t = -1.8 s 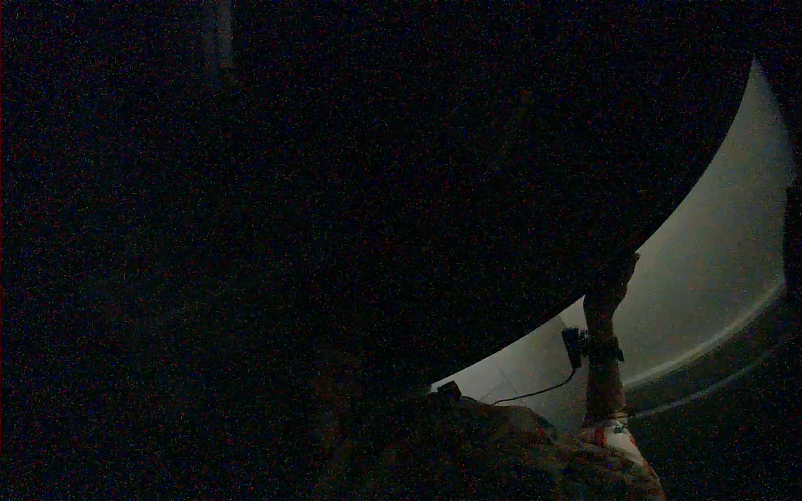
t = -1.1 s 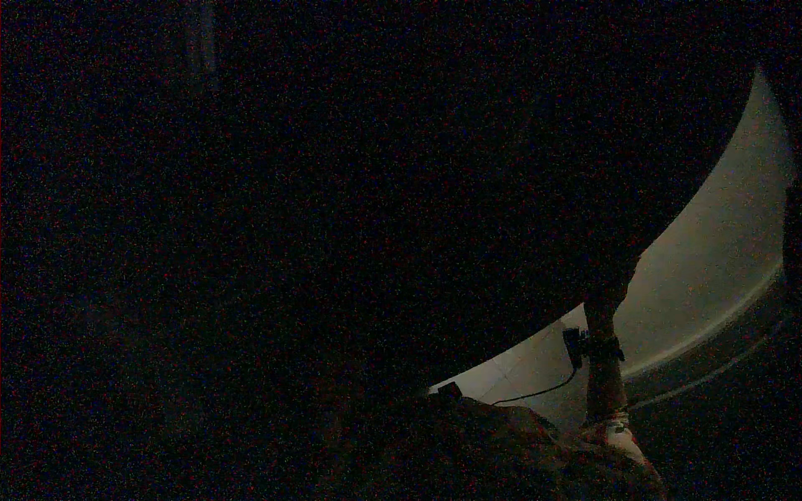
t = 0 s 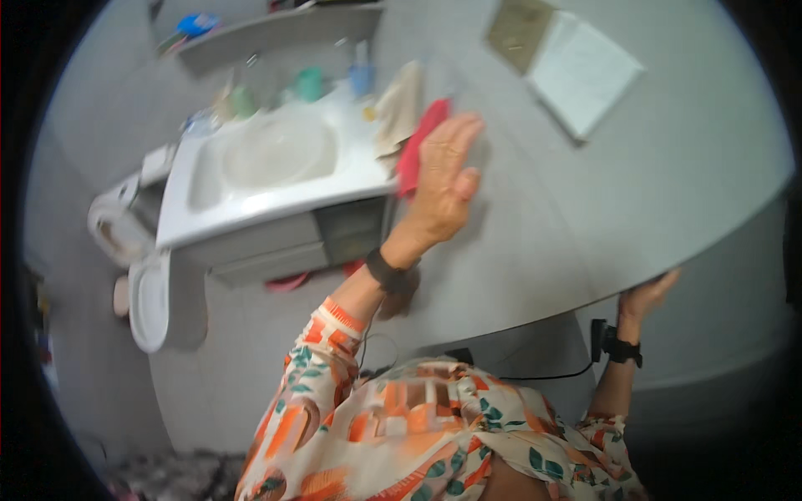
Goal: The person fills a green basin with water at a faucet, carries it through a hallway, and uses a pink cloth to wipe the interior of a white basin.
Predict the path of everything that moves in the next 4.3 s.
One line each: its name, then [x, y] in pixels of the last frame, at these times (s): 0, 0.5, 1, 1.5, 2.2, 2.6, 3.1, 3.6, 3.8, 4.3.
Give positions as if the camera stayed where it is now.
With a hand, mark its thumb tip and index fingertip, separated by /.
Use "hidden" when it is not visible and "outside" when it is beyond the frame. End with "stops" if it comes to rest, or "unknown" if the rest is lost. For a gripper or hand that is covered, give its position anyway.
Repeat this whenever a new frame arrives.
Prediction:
white plastic basin: [278, 150] [278, 150] [278, 150] [278, 150] [278, 150] [278, 150] [277, 182] [232, 194] [211, 205] [178, 239]
left hand: [476, 172]/[477, 125] [320, 334]/[316, 349] [314, 391]/[314, 381] [240, 378]/[238, 367] [176, 388]/[177, 382] [177, 379]/[178, 375] [167, 370]/[171, 367] [166, 360]/[169, 356] [165, 356]/[164, 348] [154, 286]/[168, 283]
right hand: [659, 265]/[676, 253] [677, 261]/[680, 246] [642, 269]/[631, 258] [401, 324]/[398, 313] [370, 183]/[364, 163] [358, 203]/[356, 179] [334, 188]/[337, 186] [297, 201]/[297, 204] [276, 204]/[280, 209] [234, 215]/[245, 221]

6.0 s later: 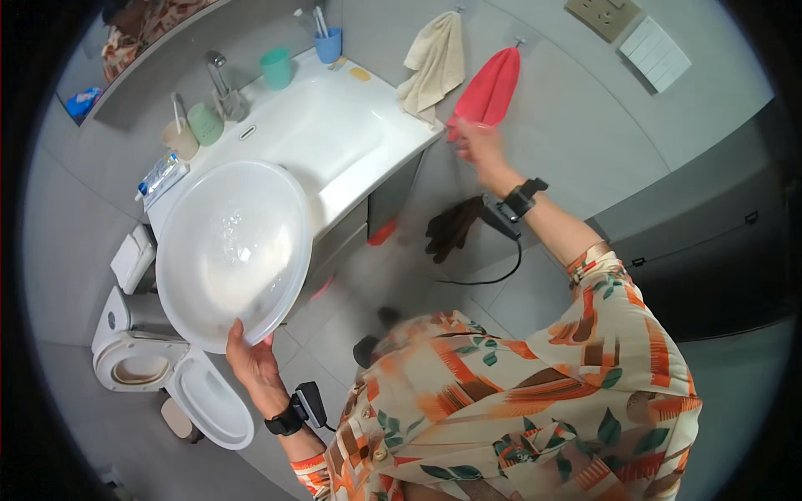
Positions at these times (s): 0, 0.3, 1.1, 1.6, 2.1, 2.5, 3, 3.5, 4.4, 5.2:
white plastic basin: [234, 254] [236, 255] [216, 298] [210, 298] [201, 301] [199, 303] [199, 304] [196, 307] [197, 302] [193, 313]
pink cloth: [486, 91] [486, 91] [246, 265] [210, 311] [244, 255] [218, 306] [212, 295] [256, 269] [234, 251] [200, 347]
right hand: [455, 122]/[453, 128] [461, 94]/[462, 97] [244, 229]/[232, 214] [252, 312]/[235, 325] [262, 251]/[251, 250] [266, 307]/[256, 313] [233, 285]/[218, 287] [276, 256]/[278, 249] [264, 242]/[269, 232] [206, 343]/[200, 332]

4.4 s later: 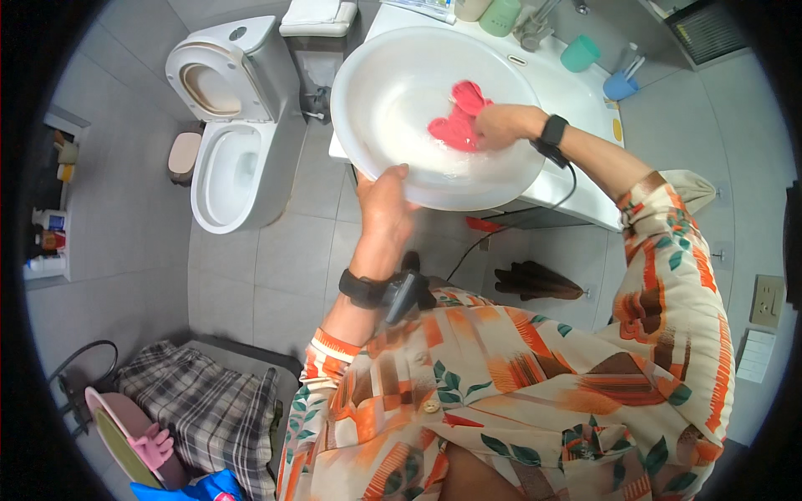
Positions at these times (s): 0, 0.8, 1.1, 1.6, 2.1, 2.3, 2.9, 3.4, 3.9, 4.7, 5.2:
white plastic basin: [437, 118] [437, 122] [441, 121] [434, 126] [437, 128] [436, 129] [434, 124] [447, 126] [452, 128] [445, 126] [450, 132]
pink cloth: [460, 119] [370, 144] [347, 127] [412, 64] [441, 69] [406, 72] [353, 141] [398, 181] [401, 185] [506, 168] [496, 105]
left hand: [402, 166]/[387, 147] [411, 167]/[400, 145] [396, 173]/[378, 149] [376, 163]/[354, 136] [375, 165]/[347, 133] [377, 161]/[351, 129] [328, 146]/[348, 124] [373, 148]/[369, 130] [374, 148]/[374, 147] [367, 158]/[354, 131] [378, 165]/[361, 134]
right hand: [482, 143]/[489, 141] [364, 145]/[364, 130] [336, 117]/[334, 109] [401, 31]/[410, 31] [425, 35]/[432, 37] [383, 44]/[385, 45] [344, 149]/[334, 145] [389, 191]/[373, 164] [399, 215]/[393, 184] [523, 187]/[522, 185] [520, 102]/[516, 95]

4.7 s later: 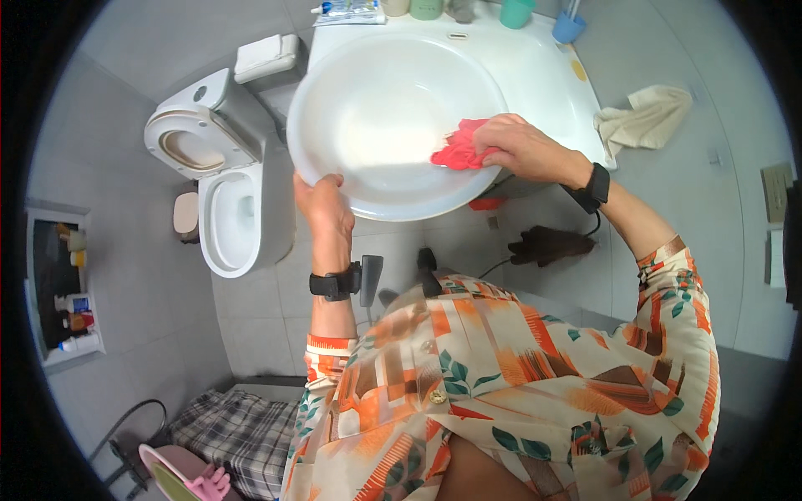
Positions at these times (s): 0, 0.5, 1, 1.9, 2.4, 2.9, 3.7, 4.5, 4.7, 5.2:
white plastic basin: [399, 125] [404, 129] [408, 134] [409, 134] [416, 134] [421, 132] [422, 131] [405, 137] stops
pink cloth: [464, 145] [442, 90] [368, 88] [381, 88] [471, 98] [471, 155] [397, 166] [439, 172] [386, 179] [423, 137]
left hand: [336, 176]/[319, 156] [349, 180]/[327, 156] [348, 176]/[331, 154] [343, 171]/[329, 160] [341, 168]/[325, 155] [346, 163]/[327, 151] [355, 159]/[326, 151] [339, 167]/[319, 156] stops
right hand: [487, 158]/[485, 156] [465, 78]/[456, 74] [359, 54]/[354, 52] [362, 63]/[366, 55] [479, 66]/[498, 67] [475, 144]/[489, 133] [430, 173]/[389, 166] [457, 173]/[468, 170] [402, 180]/[393, 178] [459, 141]/[462, 133]

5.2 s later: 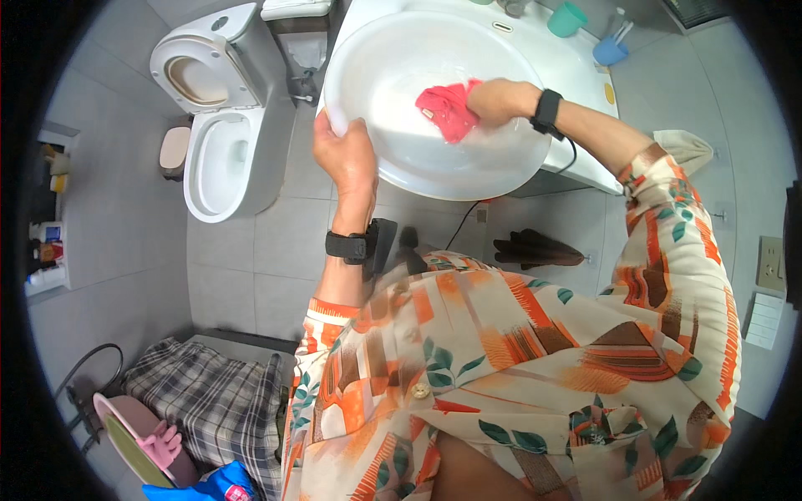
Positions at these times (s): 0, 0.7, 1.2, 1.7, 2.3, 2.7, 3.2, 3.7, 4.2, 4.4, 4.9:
white plastic basin: [437, 105] [437, 106] [437, 107] [435, 105] [438, 109] [410, 111] [296, 212] [209, 237] [182, 220] [178, 197] [139, 158]
pink cloth: [447, 109] [424, 63] [412, 137] [459, 100] [448, 121] [441, 67] [302, 147] [192, 191] [166, 222] [169, 202] [171, 169]
left hand: [357, 120]/[339, 102] [360, 122]/[341, 104] [355, 125]/[338, 109] [357, 119]/[336, 109] [391, 149]/[388, 146] [374, 174]/[367, 162] [291, 292]/[286, 263] [222, 299]/[214, 277] [195, 268]/[190, 258] [188, 244]/[179, 236] [158, 206]/[124, 196]
right hand: [483, 123]/[487, 115] [443, 79]/[451, 74] [418, 164]/[427, 147] [460, 117]/[478, 105] [438, 120]/[431, 94] [439, 36]/[420, 44] [254, 136]/[275, 140] [150, 164]/[164, 182] [154, 199]/[160, 204] [156, 184]/[163, 188] [160, 156]/[165, 159]

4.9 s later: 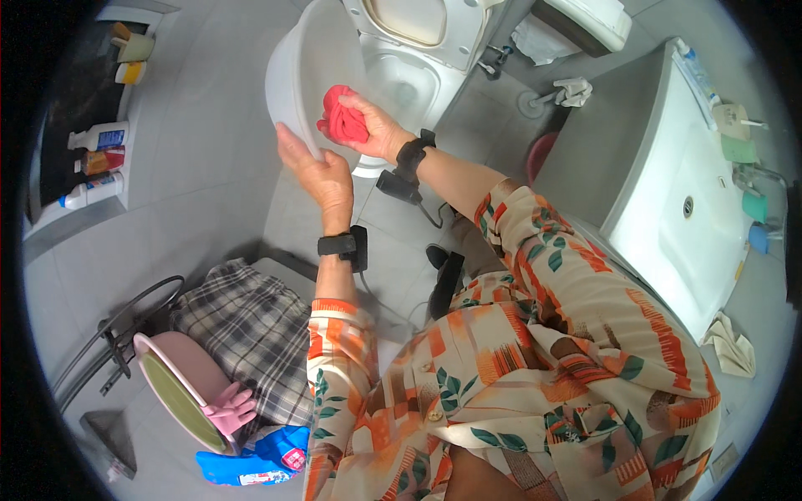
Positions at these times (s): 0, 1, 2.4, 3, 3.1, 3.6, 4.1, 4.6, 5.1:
white plastic basin: [313, 88] [264, 195] [414, 137] [447, 113] [451, 127] [458, 124] [459, 127] [440, 133] [423, 140]
pink cloth: [343, 115] [356, 71] [584, 174] [687, 171] [681, 174] [663, 159] [679, 207] [670, 211] [655, 220]
left hand: [321, 154]/[276, 124] [294, 259]/[270, 255] [386, 267]/[354, 225] [400, 242]/[356, 188] [405, 256]/[351, 195] [411, 258]/[352, 197] [413, 253]/[356, 192] unknown
right hand: [341, 97]/[331, 98] [344, 53]/[348, 65] [602, 154]/[563, 133] [696, 153]/[685, 155] [692, 154]/[680, 162] [669, 142]/[657, 145] [699, 198]/[690, 176] [691, 191]/[687, 187] [665, 196]/[652, 200]

